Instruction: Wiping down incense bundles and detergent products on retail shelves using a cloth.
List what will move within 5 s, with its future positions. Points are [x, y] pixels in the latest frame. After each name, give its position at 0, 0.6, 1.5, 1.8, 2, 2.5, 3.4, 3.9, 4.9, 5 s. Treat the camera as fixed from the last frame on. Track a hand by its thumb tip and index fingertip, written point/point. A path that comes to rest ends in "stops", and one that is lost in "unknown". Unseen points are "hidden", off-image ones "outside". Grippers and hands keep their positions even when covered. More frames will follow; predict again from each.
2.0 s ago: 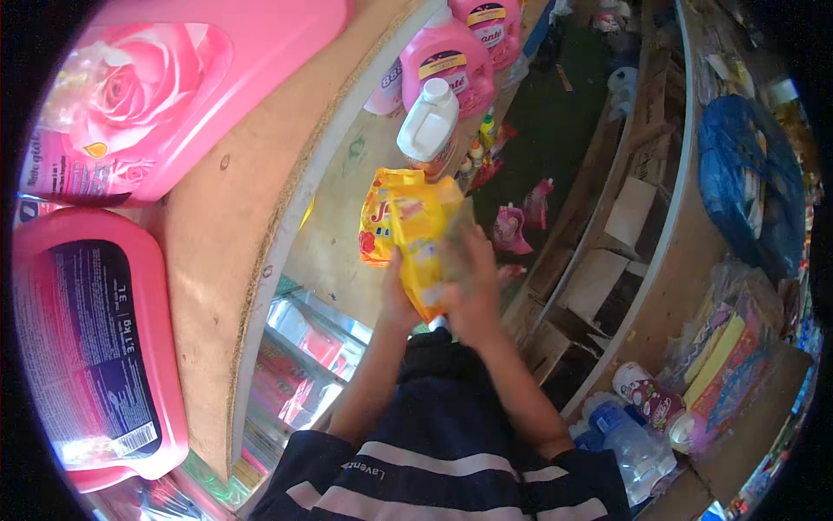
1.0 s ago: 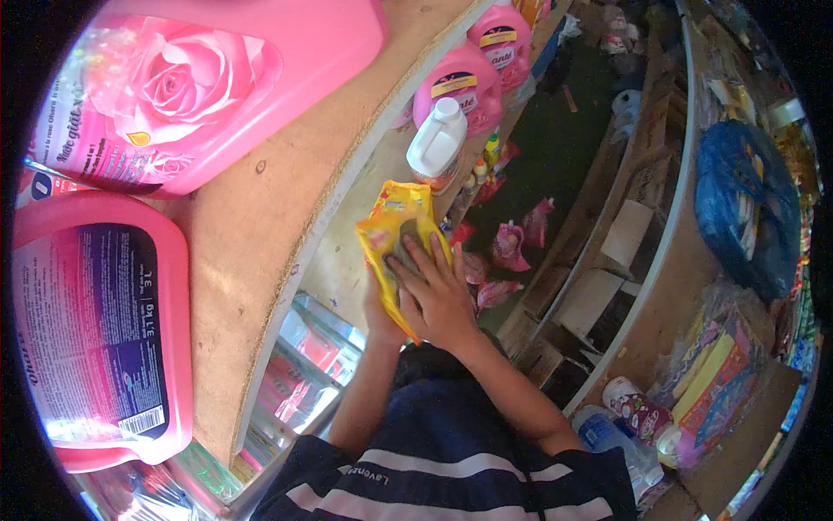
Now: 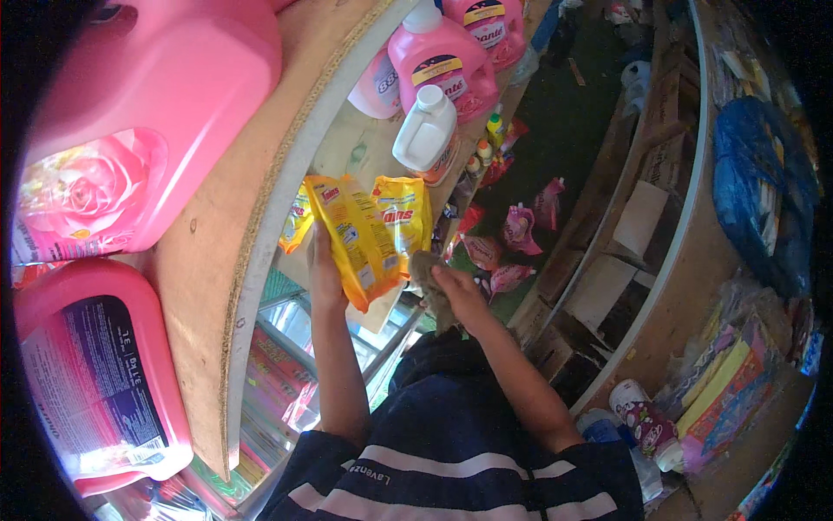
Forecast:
yellow Joins detergent bag: [355, 242] [393, 221] [384, 224] stops
yellow Joins detergent bag: [295, 219] [295, 219] [303, 213] [311, 222] [366, 239] [417, 242] [433, 251] [408, 260] [410, 314] [417, 310]
grey-green cleaning cloth: [432, 284] [447, 284] [463, 272] [452, 255] [428, 248] [409, 220] [462, 249] [484, 261] [356, 245] [345, 252]
left hand: [317, 224]/[339, 212] [392, 237]/[384, 210] [286, 226]/[280, 226] [301, 248]/[288, 236] [378, 299]/[351, 252] [370, 303]/[393, 257] [426, 298]/[375, 240] [357, 257]/[395, 234] [363, 293]/[394, 257] [368, 297]/[396, 261]
right hand: [434, 270]/[422, 276] [452, 263]/[443, 272] [476, 265]/[464, 276] [465, 247]/[452, 255] [422, 244]/[413, 245] [397, 262]/[390, 210] [476, 263]/[457, 241] [453, 262]/[450, 250] [358, 280]/[330, 248] [360, 278]/[324, 250]

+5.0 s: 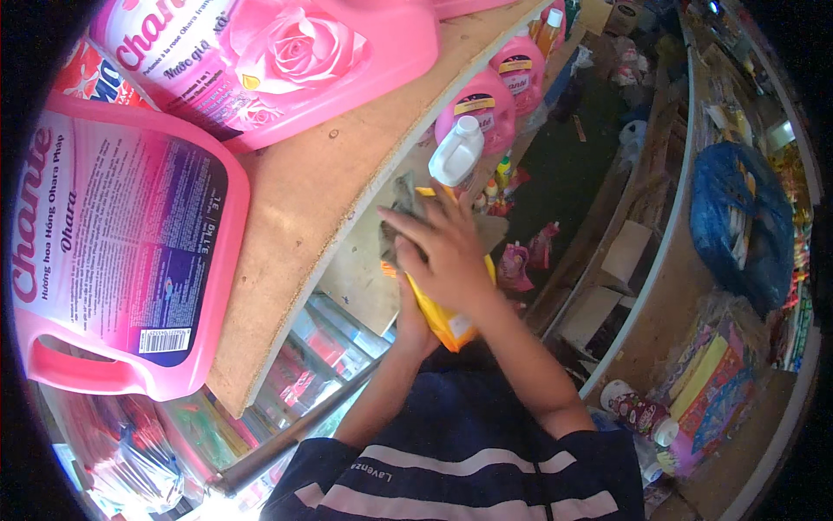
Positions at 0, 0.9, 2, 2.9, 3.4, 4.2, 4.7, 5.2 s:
yellow Joins detergent bag: [449, 284] [405, 253] [398, 212] [420, 232] [416, 234] [359, 303] [389, 244] [420, 268]
grey-green cleaning cloth: [404, 219] [418, 220] [432, 277] [457, 271] [444, 279] [390, 288] [430, 241] [467, 275]
left hand: [404, 271]/[429, 249] [380, 257]/[403, 237] [410, 219]/[388, 192] [393, 238]/[383, 222] [382, 222]/[401, 231] [335, 319]/[349, 302] [358, 255]/[376, 245] [383, 276]/[398, 272]
right hand: [410, 244]/[387, 213] [413, 265]/[405, 218] [435, 272]/[436, 265] [460, 242]/[467, 236] [450, 239]/[438, 237] [373, 295]/[371, 283] [412, 241]/[421, 229] [450, 274]/[456, 257]

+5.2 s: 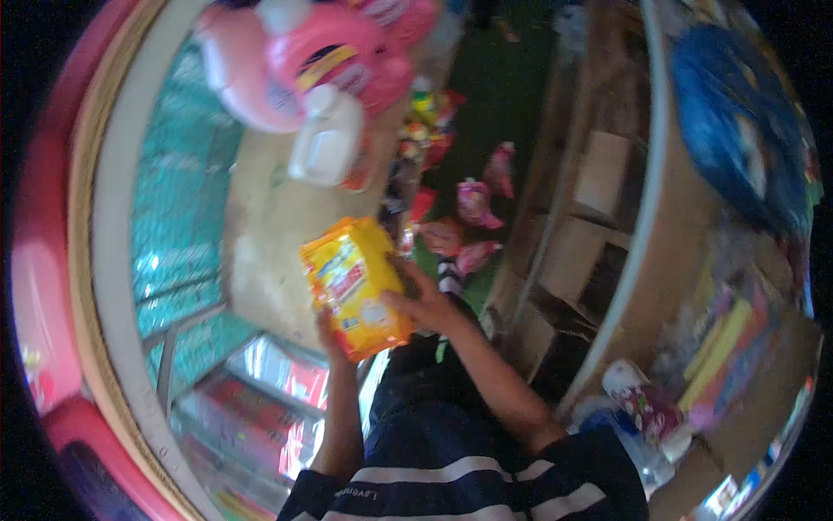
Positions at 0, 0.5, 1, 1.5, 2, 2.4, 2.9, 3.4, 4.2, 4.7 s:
yellow Joins detergent bag: [354, 287] [566, 231] [664, 261] [694, 234] [718, 228] [699, 245] stops
grey-green cleaning cloth: [407, 281] [510, 308] [616, 332] [656, 306] [668, 296] [662, 318] [277, 282] [270, 274] [238, 275] [255, 267]
left hand: [319, 311]/[336, 294] [534, 222]/[534, 189] [683, 241]/[678, 223] [710, 216]/[693, 198] [718, 249]/[701, 193] [665, 239]/[660, 218] [279, 288]/[269, 277] [284, 288]/[276, 266] [244, 280]/[232, 266] [261, 282]/[252, 264]
right hand: [382, 296]/[390, 258] [618, 286]/[613, 256] [698, 321]/[683, 291] [728, 317]/[716, 272] [723, 302]/[715, 287] [692, 328]/[695, 325] [378, 296]/[380, 262] [415, 285]/[417, 266] [432, 304]/[430, 293] [430, 307]/[428, 299]

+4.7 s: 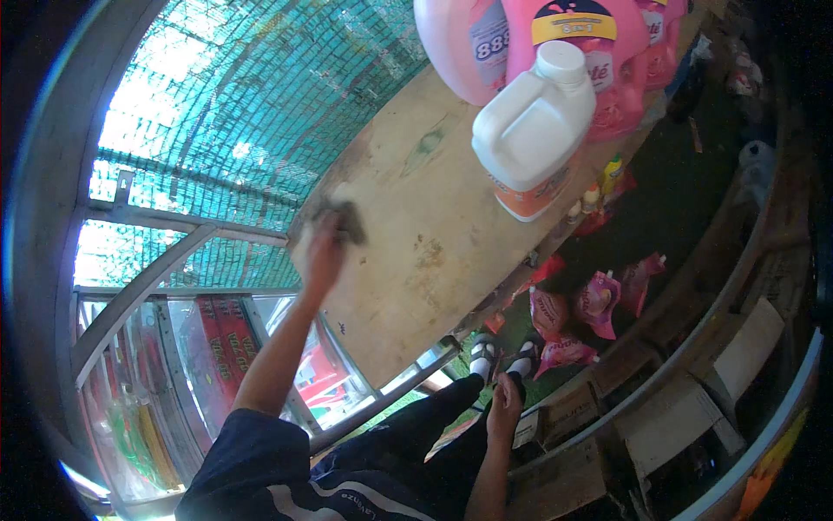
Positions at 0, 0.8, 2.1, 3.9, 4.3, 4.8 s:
grey-green cleaning cloth: [340, 223] [345, 225] [498, 366] [390, 130] [475, 265] [515, 356]
left hand: [337, 242]/[338, 217] [353, 254]/[357, 231] [475, 381]/[492, 355] [383, 130]/[396, 116] [449, 287]/[475, 276] [499, 352]/[527, 358]
right hand: [498, 385]/[501, 374] [515, 390]/[519, 379] [525, 398]/[526, 388] [507, 412]/[510, 403] [507, 421]/[510, 412] [499, 416]/[503, 406]

